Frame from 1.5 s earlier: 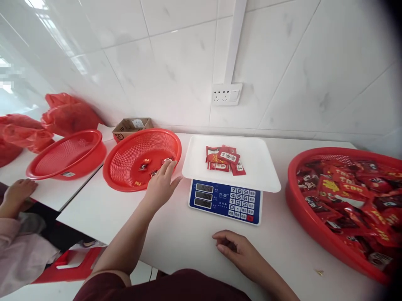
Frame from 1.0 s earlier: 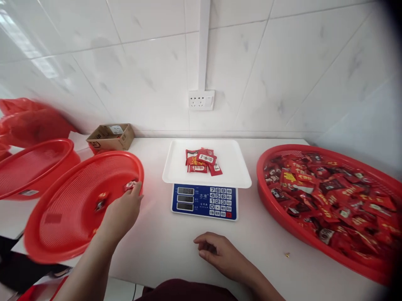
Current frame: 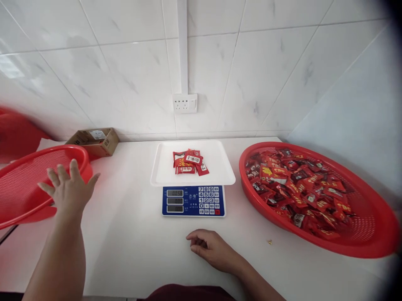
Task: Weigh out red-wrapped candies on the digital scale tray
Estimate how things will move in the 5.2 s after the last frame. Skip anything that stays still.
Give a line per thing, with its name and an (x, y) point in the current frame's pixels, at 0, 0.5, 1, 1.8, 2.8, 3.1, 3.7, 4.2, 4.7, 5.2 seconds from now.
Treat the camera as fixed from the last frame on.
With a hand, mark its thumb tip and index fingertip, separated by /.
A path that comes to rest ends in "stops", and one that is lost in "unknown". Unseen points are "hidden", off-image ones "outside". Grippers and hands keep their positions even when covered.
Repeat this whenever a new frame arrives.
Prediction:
red plastic colander basket: (39, 184) (80, 178) (108, 171) stops
red candy packet with white label: (193, 159) (193, 159) (194, 159) hidden (90, 195) (90, 195) (90, 195) (90, 195) (90, 195) hidden
small red candy packet: (185, 170) (185, 170) (185, 170) (185, 170) (178, 168) (164, 157) (133, 172) stops
red and yellow candy packet: (180, 160) (180, 160) (180, 160) (180, 160) (182, 161) (181, 161) (186, 164) (155, 172) (126, 181) (126, 181)
small orange-red candy: hidden hidden hidden hidden hidden (186, 153) (186, 153) (188, 153) (183, 158) (137, 164)
small dark red candy: hidden hidden hidden hidden (194, 155) (194, 155) (194, 155) (196, 156) (191, 159) (179, 171)
left hand: (99, 172)/(77, 160) (120, 183)/(115, 180) (185, 167)/(190, 158) (137, 161)/(139, 153) (169, 173)/(172, 161) (156, 161)/(160, 155) (182, 170)/(185, 161) (133, 167)/(133, 156) (175, 176)/(176, 165) (141, 169)/(137, 157)
right hand: (193, 247)/(185, 242) (193, 246)/(185, 241) (191, 245)/(185, 240) (200, 164)/(198, 156) (183, 174)/(182, 172) (187, 166)/(183, 159) (191, 163)/(187, 163) (195, 159)/(191, 148) (186, 158)/(184, 159) (171, 173)/(169, 162)

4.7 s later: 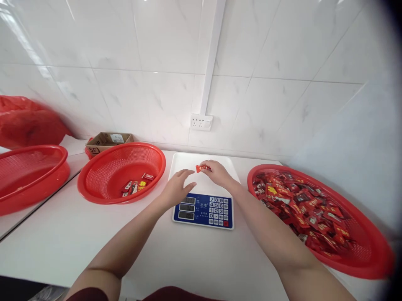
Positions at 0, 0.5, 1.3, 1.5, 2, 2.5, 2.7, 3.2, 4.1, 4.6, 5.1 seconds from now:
small orange-red candy: (199, 168) (163, 167) hidden hidden hidden hidden hidden hidden hidden hidden hidden
small dark red candy: (207, 169) (202, 177) hidden hidden hidden hidden hidden hidden hidden hidden hidden
handful of red-wrapped candies: hidden hidden hidden hidden hidden hidden hidden hidden hidden (315, 208) (311, 178)
left hand: (195, 182)/(196, 172) (167, 171)/(164, 161) unknown
right hand: (203, 168)/(200, 168) (193, 178)/(191, 168) (272, 208)/(267, 193) (290, 224)/(285, 199) (307, 208)/(302, 192) (306, 199)/(326, 195) (307, 201)/(325, 196) (309, 205)/(312, 204) (282, 216)/(285, 194) (318, 212)/(303, 199) (293, 176)/(291, 175)

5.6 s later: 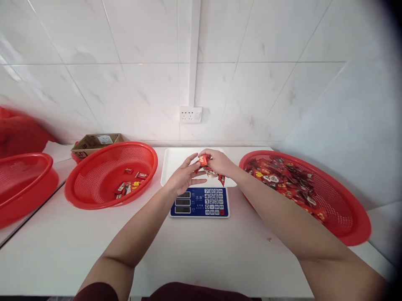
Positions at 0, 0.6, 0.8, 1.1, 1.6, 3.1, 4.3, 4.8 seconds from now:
handful of red-wrapped candies: (210, 166) (214, 164) (212, 165) (211, 164) (206, 163) (193, 167) stops
large red snack packet: hidden hidden hidden hidden hidden hidden (244, 150) (207, 166)
left hand: (202, 162)/(201, 154) (192, 159)/(192, 153) (200, 162)/(199, 155) (201, 160)/(201, 157) (210, 164)/(205, 153) (204, 193)/(203, 187) (194, 206)/(198, 200) (177, 188)/(179, 180)
right hand: (206, 161)/(198, 159) (207, 153)/(205, 154) (204, 152)/(202, 154) (205, 149)/(202, 153) (205, 148)/(202, 151) (284, 190)/(283, 189) (253, 152)/(245, 150) (228, 208)/(220, 197)

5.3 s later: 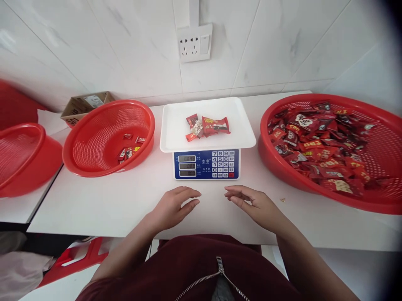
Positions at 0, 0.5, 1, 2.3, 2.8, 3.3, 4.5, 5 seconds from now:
red plastic colander basket: (23, 159) (23, 159) (23, 159) (23, 159) (23, 159) (23, 159) (23, 159) (59, 169)
small red candy packet: hidden hidden (299, 158) (206, 141) stops
left hand: (197, 201)/(201, 196) (209, 201)/(212, 199) (210, 204)/(214, 199) (215, 196)/(221, 193) (217, 144)/(218, 125) (220, 130)/(219, 120) (188, 130)/(179, 113) (117, 156)/(113, 162)
right hand: (232, 196)/(224, 189) (297, 179)/(281, 172) (309, 162)/(296, 162) (391, 162)/(364, 153) (241, 186)/(232, 184) (241, 187)/(232, 185) (234, 203)/(225, 202) (225, 200)/(218, 196)

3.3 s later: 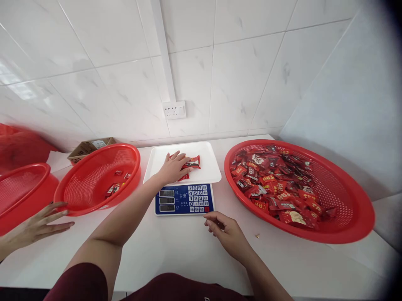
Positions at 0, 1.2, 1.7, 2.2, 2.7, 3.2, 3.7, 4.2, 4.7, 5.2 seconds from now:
red plastic colander basket: (20, 192) (20, 192) (51, 204) (96, 181) stops
handful of red-wrapped candies: (175, 166) (175, 166) (175, 166) (175, 166) (175, 166) (175, 167) (176, 170) (178, 169) (165, 162) (118, 181)
left hand: (192, 168)/(192, 160) (165, 170)/(160, 156) (106, 192)/(102, 198) (132, 190)/(131, 191) (132, 187)/(133, 183) (166, 164)/(177, 159) (130, 162)/(134, 159) (175, 175)/(182, 168) (156, 163)/(162, 164) (177, 177)/(179, 168)
right hand: (207, 221)/(202, 219) (203, 239)/(197, 238) (197, 236)/(194, 232) (195, 232)/(195, 228) (197, 231)/(194, 227) stops

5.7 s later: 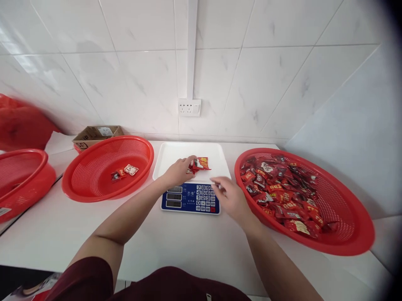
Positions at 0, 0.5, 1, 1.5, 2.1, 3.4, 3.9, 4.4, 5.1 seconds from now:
large red snack packet: (201, 163) (201, 166) (192, 160) (131, 175) stops
small red candy packet: (190, 171) (192, 166) (146, 166) (113, 180) hidden hidden hidden hidden hidden
handful of small red candies: hidden hidden hidden hidden hidden (229, 181) (204, 166) (205, 164) (191, 167)
left hand: (193, 175)/(197, 158) (194, 171)/(197, 160) (144, 171)/(148, 164) (116, 179)/(116, 172) (230, 212)/(234, 203) (218, 177)/(216, 162) (182, 167)/(186, 151) (183, 173)/(186, 162) (186, 179)/(188, 173)
right hand: (213, 185)/(208, 180) (200, 167)/(197, 164) (192, 157)/(194, 157) (161, 166)/(162, 152) (264, 205)/(265, 183) (225, 175)/(219, 168) (196, 157)/(196, 149) (196, 155)/(195, 150) (246, 166)/(244, 167)

